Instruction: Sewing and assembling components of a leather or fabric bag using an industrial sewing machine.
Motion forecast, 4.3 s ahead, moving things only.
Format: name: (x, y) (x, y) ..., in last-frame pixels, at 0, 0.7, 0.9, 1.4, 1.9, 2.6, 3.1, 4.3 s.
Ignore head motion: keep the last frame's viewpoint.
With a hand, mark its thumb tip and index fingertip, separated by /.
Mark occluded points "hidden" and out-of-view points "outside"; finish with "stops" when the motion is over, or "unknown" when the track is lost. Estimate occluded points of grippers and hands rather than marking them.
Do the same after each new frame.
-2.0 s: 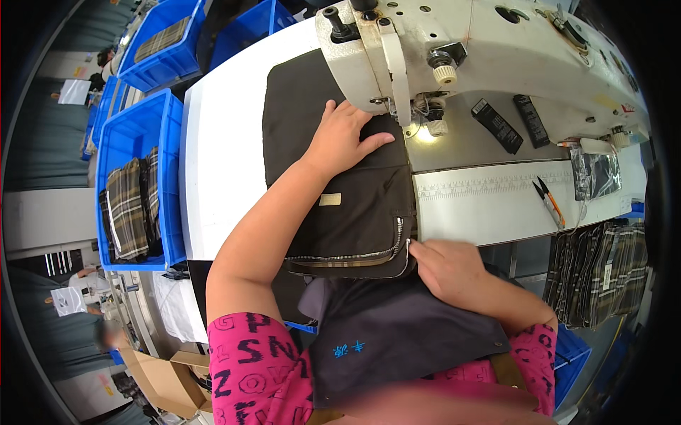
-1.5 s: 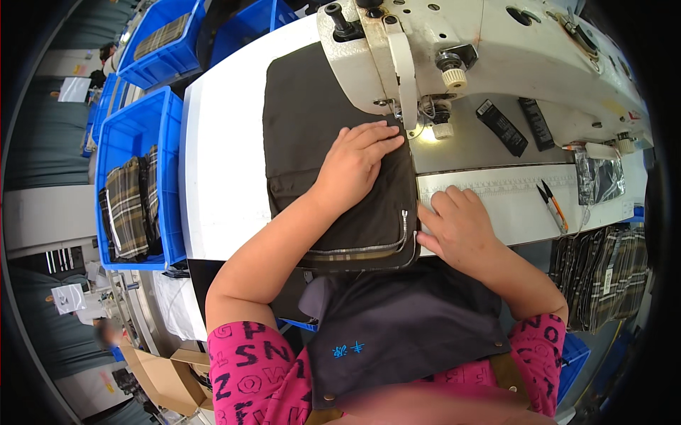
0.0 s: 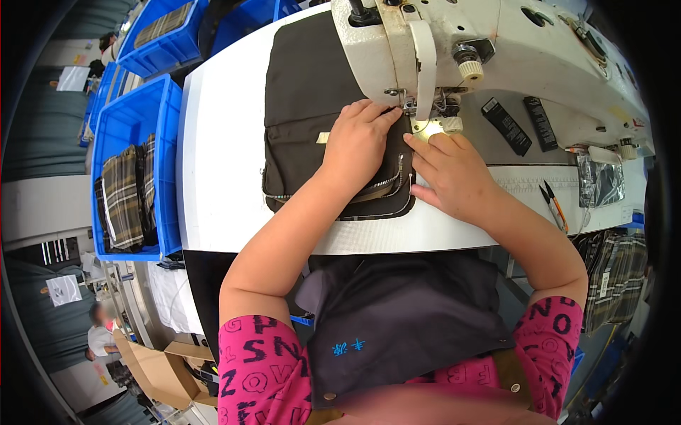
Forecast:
dark fabric bag panel with zipper and metal plate: (334, 110) (338, 115) (338, 116) (334, 109) (330, 89) stops
left hand: (388, 129)/(398, 111) (389, 189)/(403, 156) (391, 190)/(406, 158) (389, 184)/(410, 149) (387, 153)/(406, 120) (394, 145)/(401, 136) (396, 147)/(402, 137) (390, 156)/(407, 136)
right hand: (419, 191)/(419, 165) (415, 210)/(409, 190) (416, 212)/(412, 193) (416, 210)/(420, 190) (412, 196)/(408, 165) (414, 150)/(413, 139) (414, 137)/(411, 130) (422, 178)/(410, 164)

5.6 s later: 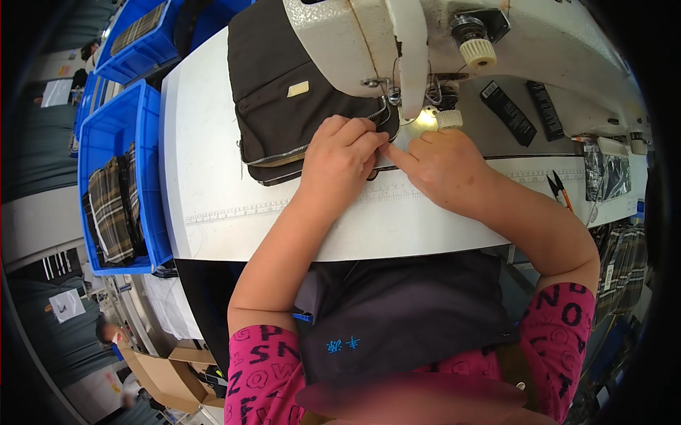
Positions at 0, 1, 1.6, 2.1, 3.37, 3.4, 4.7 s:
dark fabric bag panel with zipper and metal plate: (300, 72) (279, 95) (275, 118) (275, 118) (291, 165) stops
left hand: (368, 151)/(384, 136) (367, 143)/(388, 117) (377, 150)/(380, 116) (367, 140)/(382, 120) (398, 168)/(393, 120) (398, 169)/(392, 121) (380, 218)/(402, 178)
right hand: (414, 167)/(395, 151) (420, 142)/(404, 118) (418, 152)/(399, 131) (408, 157)/(389, 142) (426, 160)/(412, 142) (426, 162)/(412, 143) (422, 219)/(405, 205)

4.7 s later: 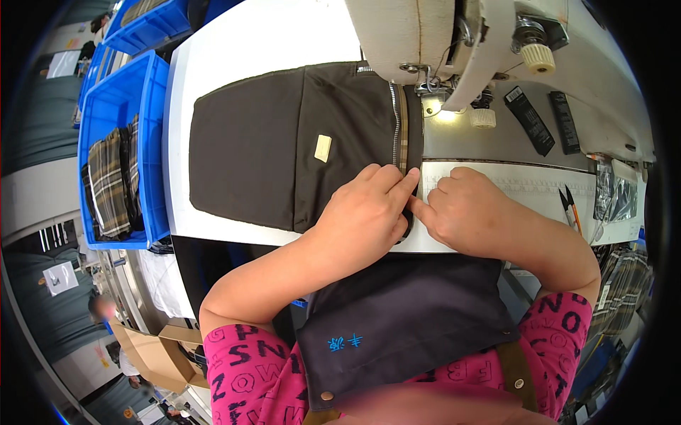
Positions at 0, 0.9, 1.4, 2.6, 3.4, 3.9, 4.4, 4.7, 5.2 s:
dark fabric bag panel with zipper and metal plate: (304, 148) (305, 125) (305, 97) (332, 63) (320, 73) (313, 77) (303, 78) (286, 88) (300, 91)
left hand: (391, 209)/(417, 171) (402, 184)/(419, 143) (404, 142)/(413, 105) (477, 131)/(478, 97) (470, 137)/(475, 103) (461, 139)/(468, 107) (442, 146)/(454, 109) (429, 145)/(428, 126) (387, 147)/(401, 129)
right hand: (432, 215)/(416, 199) (442, 188)/(434, 179) (446, 157)/(430, 138) (400, 209)/(402, 206) (364, 218)/(362, 216) (359, 215)/(356, 213) (375, 216)/(370, 212) (411, 264)/(400, 257) (441, 130)/(436, 124)

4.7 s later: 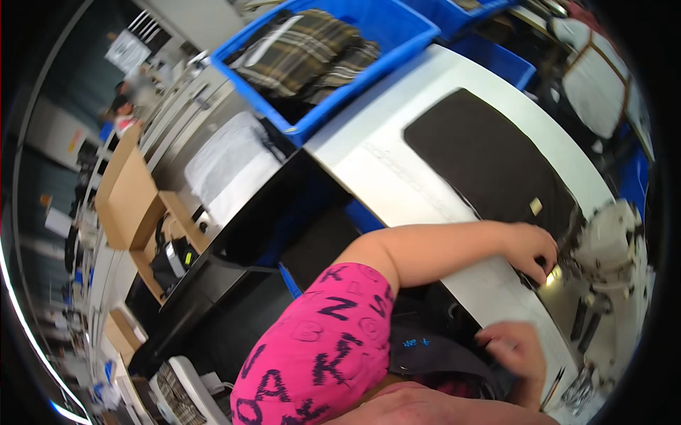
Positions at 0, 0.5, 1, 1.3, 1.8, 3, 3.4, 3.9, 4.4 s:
dark fabric bag panel with zipper and metal plate: (500, 173) (524, 194) (525, 198) (526, 201) (520, 203) (523, 194) (523, 195) (525, 192) (505, 201)
left hand: (538, 286)/(541, 276) (522, 268)/(537, 266) (521, 272)/(540, 270) (525, 272)/(538, 271) (519, 280)/(536, 277) (532, 264)/(540, 265) (531, 265)/(541, 267) (520, 262)/(539, 264) (532, 263)/(545, 259)
right hand: (488, 345)/(482, 336) (546, 284)/(546, 278) (525, 304)/(526, 282) (525, 304)/(528, 285) (524, 307)/(525, 296) (528, 298)/(531, 276) (530, 297)/(533, 281) (533, 298)/(539, 276) (539, 292)/(550, 267)

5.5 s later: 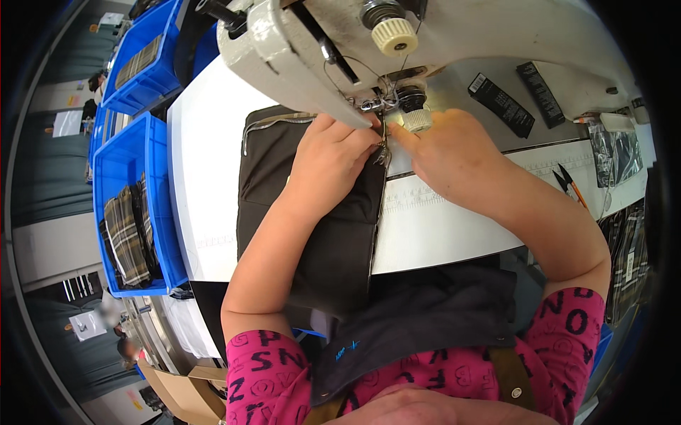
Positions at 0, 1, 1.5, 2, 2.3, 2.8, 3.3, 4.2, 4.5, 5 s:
dark fabric bag panel with zipper and metal plate: (311, 210) (319, 216) (322, 214) (322, 210) (322, 211) (330, 212) (326, 210) (331, 207) (331, 204) (332, 200)
left hand: (368, 144)/(375, 134) (365, 160)/(372, 145) (375, 165)/(385, 146) (381, 155)/(384, 136) (381, 158)/(387, 144) (357, 151)/(376, 136) (368, 150)/(378, 142) (371, 152)/(382, 130) (366, 143)/(379, 124) (360, 157)/(374, 128)
right hand: (420, 152)/(395, 124) (428, 199)/(409, 188) (436, 194)/(417, 184) (422, 154)/(405, 137) (428, 148)/(415, 136) (426, 153)/(434, 156) (423, 165)/(407, 153) (426, 155)/(396, 134) (428, 149)/(400, 130) (427, 139)/(409, 127)

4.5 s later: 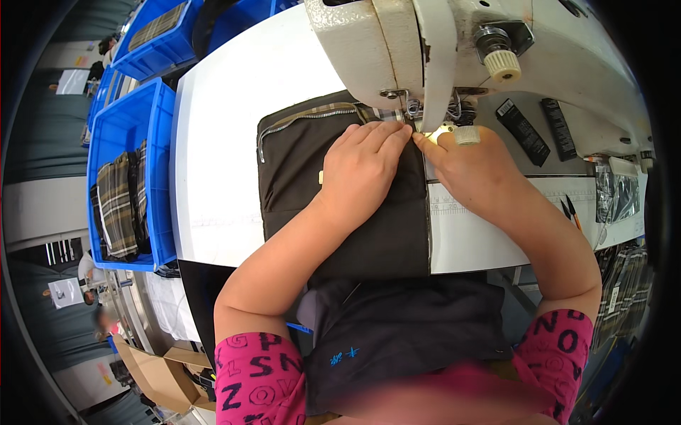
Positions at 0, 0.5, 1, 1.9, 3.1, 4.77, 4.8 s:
dark fabric bag panel with zipper and metal plate: (344, 199) (346, 195) (345, 190) (344, 186) (351, 189) (350, 180) (347, 180)
left hand: (389, 144)/(406, 127) (381, 157)/(401, 131) (394, 155)/(397, 150) (399, 154)/(407, 133) (386, 140)/(393, 116) (396, 128)/(391, 110) (394, 128)/(389, 108)
right hand: (445, 160)/(422, 137) (446, 150)/(432, 136) (445, 150)/(444, 148) (438, 152)/(422, 134) (435, 165)/(409, 138) (442, 167)/(423, 138) (441, 166)/(422, 138)

